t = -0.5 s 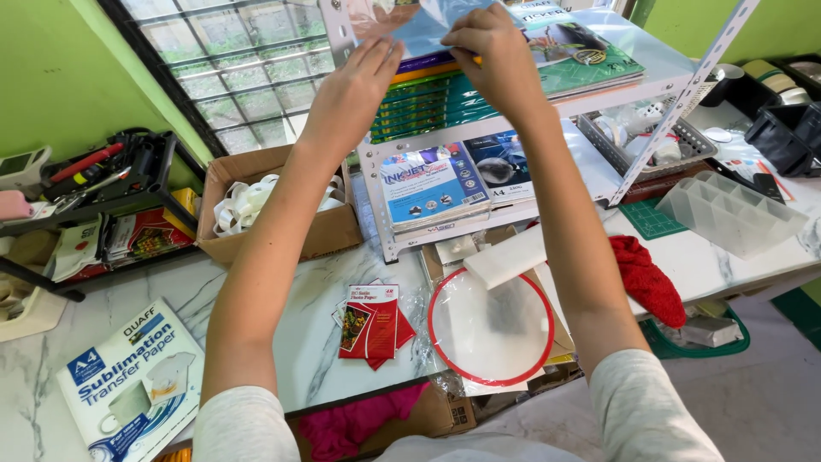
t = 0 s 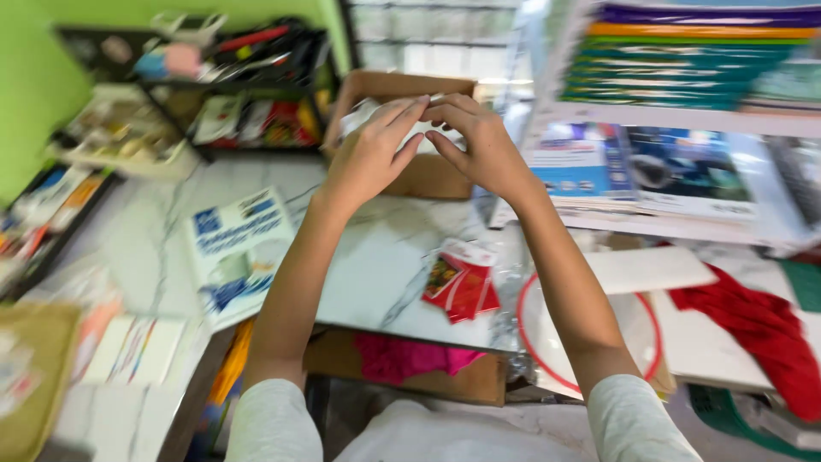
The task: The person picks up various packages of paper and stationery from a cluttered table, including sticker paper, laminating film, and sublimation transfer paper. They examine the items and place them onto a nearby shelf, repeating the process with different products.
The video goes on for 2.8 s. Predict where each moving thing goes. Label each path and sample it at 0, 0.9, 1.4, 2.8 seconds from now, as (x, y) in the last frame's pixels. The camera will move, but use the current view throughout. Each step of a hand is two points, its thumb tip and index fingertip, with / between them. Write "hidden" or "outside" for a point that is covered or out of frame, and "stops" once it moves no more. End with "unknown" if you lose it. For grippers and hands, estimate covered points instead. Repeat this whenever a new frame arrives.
white and blue A4 sublimation transfer paper pack: (242, 255) (246, 236) (300, 240) outside
left hand: (420, 137)/(422, 96) (220, 267)/(218, 279) (270, 278)/(283, 276) (731, 323)/(724, 306)
right hand: (434, 131)/(427, 114) (298, 234)/(309, 231) (347, 248)/(349, 244) outside

